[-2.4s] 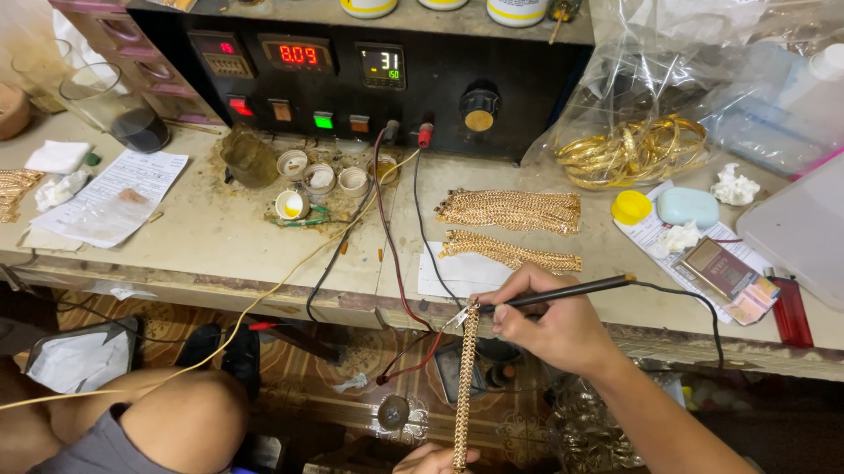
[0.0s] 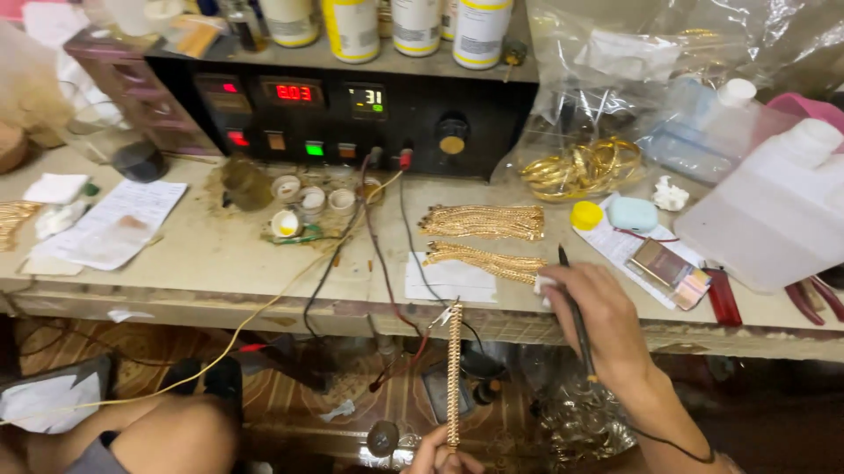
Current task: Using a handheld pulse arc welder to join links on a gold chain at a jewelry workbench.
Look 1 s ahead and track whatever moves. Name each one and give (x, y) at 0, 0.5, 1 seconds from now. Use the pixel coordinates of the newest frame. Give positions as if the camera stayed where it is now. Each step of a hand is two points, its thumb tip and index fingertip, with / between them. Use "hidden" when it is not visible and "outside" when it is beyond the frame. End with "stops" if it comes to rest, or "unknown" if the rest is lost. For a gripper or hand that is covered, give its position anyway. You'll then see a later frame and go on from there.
black pen-shaped electrode with cable: (576, 316) (487, 369) (477, 416)
small white tissue wad: (543, 286) (489, 323) (429, 363)
left hand: (455, 447)/(453, 427) (443, 443)/(460, 443) (446, 451)/(459, 452)
right hand: (546, 293)/(544, 270) (449, 330)/(443, 320) (454, 369)/(430, 373)

